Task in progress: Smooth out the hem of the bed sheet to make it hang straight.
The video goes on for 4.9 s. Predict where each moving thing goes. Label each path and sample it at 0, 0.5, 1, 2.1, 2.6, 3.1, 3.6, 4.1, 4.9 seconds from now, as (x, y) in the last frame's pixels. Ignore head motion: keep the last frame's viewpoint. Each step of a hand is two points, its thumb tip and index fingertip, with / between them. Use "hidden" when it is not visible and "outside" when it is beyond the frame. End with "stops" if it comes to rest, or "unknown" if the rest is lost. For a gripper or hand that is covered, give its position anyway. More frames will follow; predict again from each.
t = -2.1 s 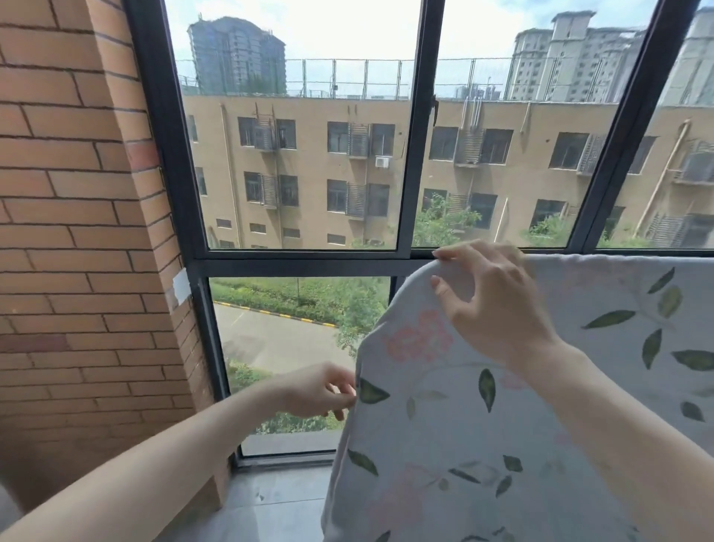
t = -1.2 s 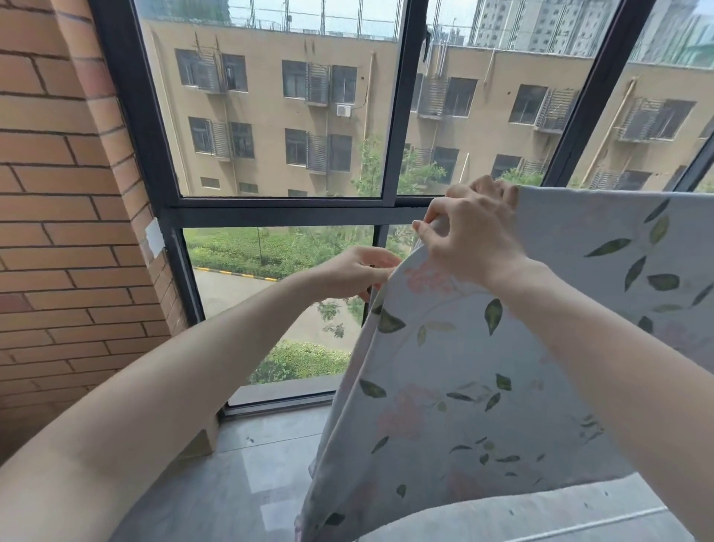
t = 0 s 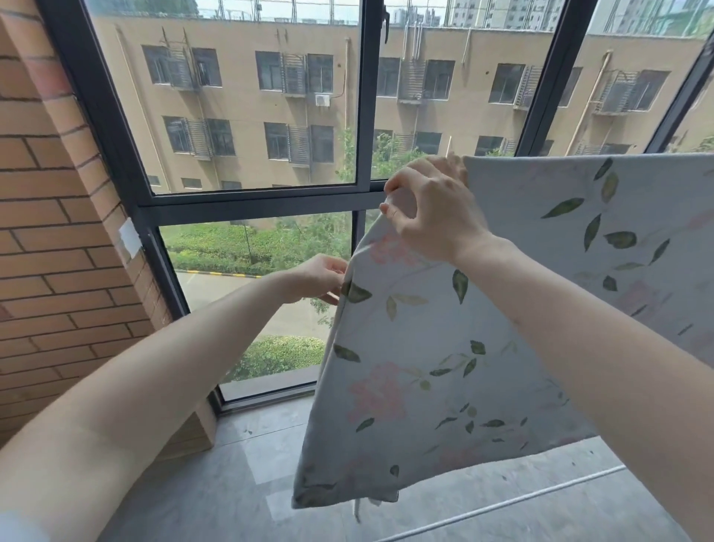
floral bed sheet: (513, 318) (509, 304) (527, 304) (543, 299) (534, 292) (520, 288) (520, 288) (575, 292) (668, 271)
left hand: (349, 292)/(355, 291) (314, 289)/(322, 294) (352, 358)/(349, 335) (349, 404)/(346, 400) (396, 495)/(391, 510) (500, 462)/(495, 455) (638, 312)/(635, 295) outside outside
right hand: (385, 201)/(390, 190) (387, 381)/(392, 358) (396, 412)/(402, 390) (437, 457)/(442, 436) (542, 502)/(541, 478) (601, 471)/(597, 450) (697, 354)/(698, 335) outside outside

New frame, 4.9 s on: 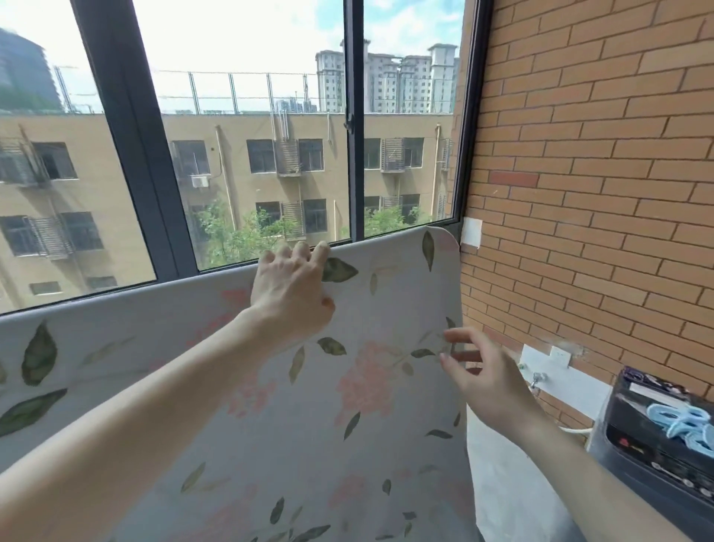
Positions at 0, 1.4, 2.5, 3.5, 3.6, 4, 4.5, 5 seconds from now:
floral bed sheet: (279, 402) (336, 357) (357, 366) (320, 382) (320, 382) (334, 357) (349, 361) (344, 364)
left hand: (331, 292)/(325, 244) (430, 236)/(390, 248) (446, 226)/(427, 244) (469, 446)/(445, 421) (478, 446)/(456, 422) (466, 382)/(447, 368) (463, 355)/(447, 346) (463, 358)/(445, 343)
right hand: (442, 356)/(444, 339) (447, 229)/(449, 238) (455, 242)/(449, 248) (482, 420)/(477, 414) (485, 436)/(482, 432) (451, 402)/(448, 406) (436, 308)/(435, 313) (452, 353)/(442, 347)

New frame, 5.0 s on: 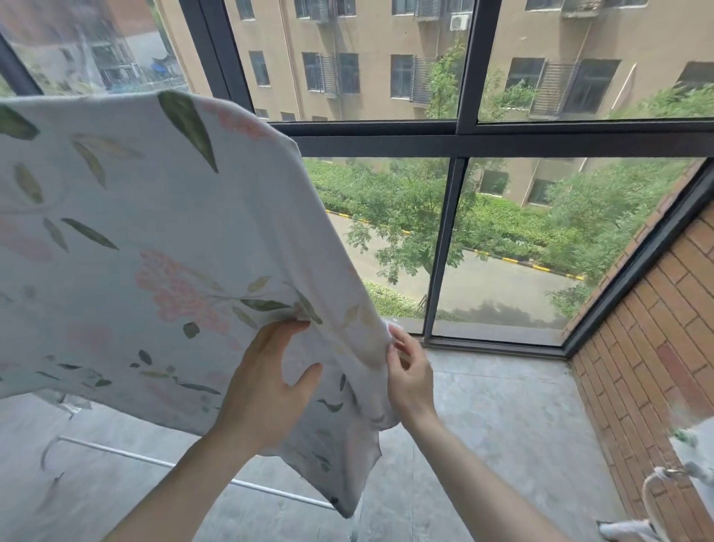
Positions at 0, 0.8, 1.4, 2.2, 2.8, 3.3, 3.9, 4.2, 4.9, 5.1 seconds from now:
floral bed sheet: (178, 274) (67, 278) (155, 254) (155, 254) (155, 254) (155, 254) outside outside outside outside
left hand: (318, 361)/(309, 323) (82, 512)/(85, 477) outside outside outside outside outside outside outside outside
right hand: (389, 344)/(387, 328) (291, 422)/(328, 391) (47, 496)/(44, 474) outside outside outside outside outside outside outside

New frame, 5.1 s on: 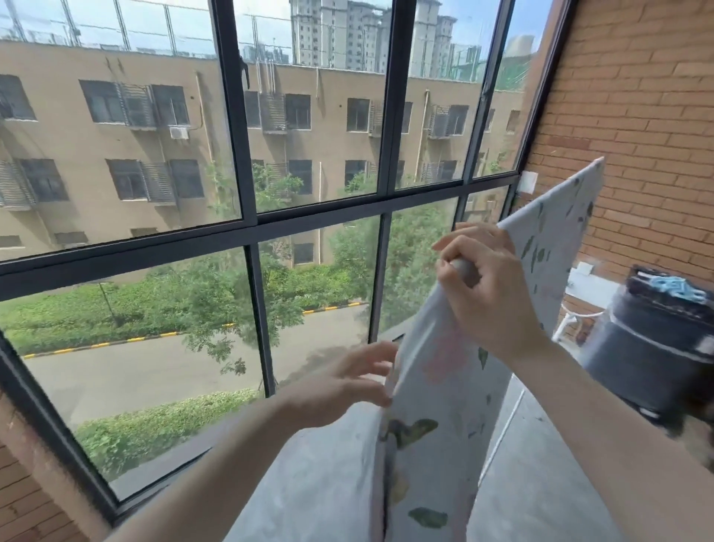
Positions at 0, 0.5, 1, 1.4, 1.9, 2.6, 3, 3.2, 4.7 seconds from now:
floral bed sheet: (485, 358) (415, 386) (398, 393) (438, 378) (506, 330) (503, 332) (508, 343) (515, 341) (624, 351)
left hand: (387, 395)/(413, 362) (348, 372)/(336, 388) (354, 412)/(322, 423) (388, 371)/(404, 370) (379, 358)/(388, 356) (409, 517)/(385, 526) (317, 450)/(325, 469) (337, 434)/(337, 420) (418, 304)/(414, 300)
right hand: (441, 260)/(439, 272) (442, 275)/(445, 286) (391, 292)/(408, 259) (413, 312)/(412, 279) (455, 373)/(460, 343) (433, 437)/(434, 441) (431, 464)/(435, 452) (453, 451)/(460, 455) (525, 347)/(522, 323)

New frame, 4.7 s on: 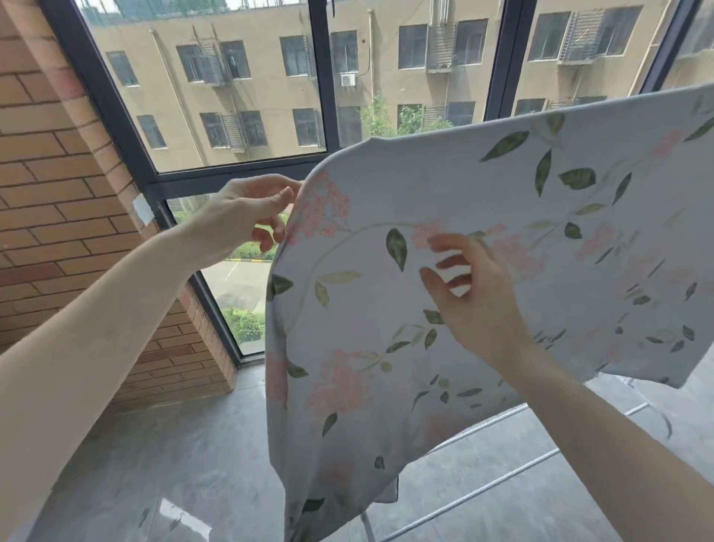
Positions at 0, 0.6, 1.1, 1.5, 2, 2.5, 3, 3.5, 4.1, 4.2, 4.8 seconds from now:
floral bed sheet: (491, 279) (463, 297) (461, 292) (474, 296) (459, 282) (459, 282) (459, 282) (378, 388) (378, 405) (379, 405) (334, 362)
left hand: (295, 199)/(311, 201) (276, 133)/(290, 134) unknown
right hand: (425, 269)/(428, 244) (368, 138)/(369, 151) (376, 120)/(378, 141) (376, 118)/(385, 147) (426, 299)/(421, 276) (463, 458)/(458, 447) (434, 451)/(440, 461) (417, 451)/(419, 456) (418, 457)/(421, 464) (418, 457)/(422, 464) (434, 476)/(439, 478)

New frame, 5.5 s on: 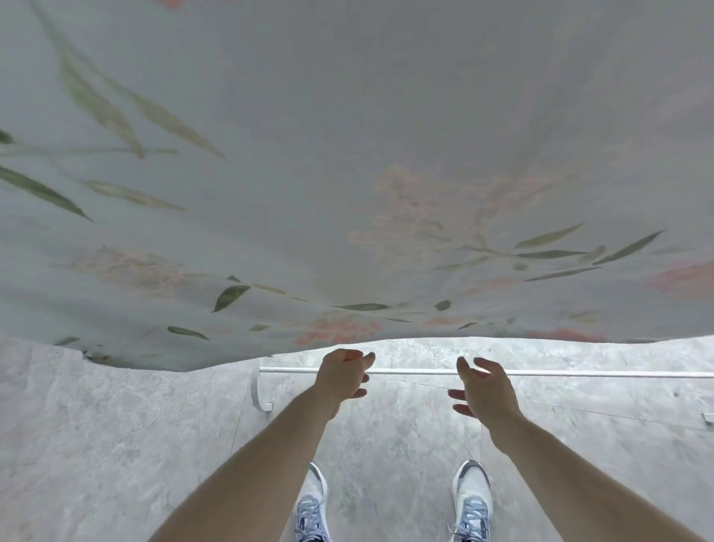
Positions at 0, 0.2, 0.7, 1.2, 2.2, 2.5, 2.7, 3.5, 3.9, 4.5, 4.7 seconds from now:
floral bed sheet: (368, 179) (368, 179) (411, 217) (416, 223) outside outside outside (655, 225) (641, 229) outside outside
left hand: (372, 353)/(363, 356) (403, 344)/(404, 350) (394, 328)/(396, 329) (391, 325)/(394, 332) (709, 375)/(683, 377) outside (707, 381)/(665, 386) (618, 360)/(620, 368) (618, 356)/(629, 374) outside outside
right hand: (459, 358)/(470, 358) (490, 344)/(498, 345) (484, 329)/(479, 333) (477, 331)/(476, 336) outside outside outside (654, 358)/(661, 364) (662, 359)/(658, 368) outside outside

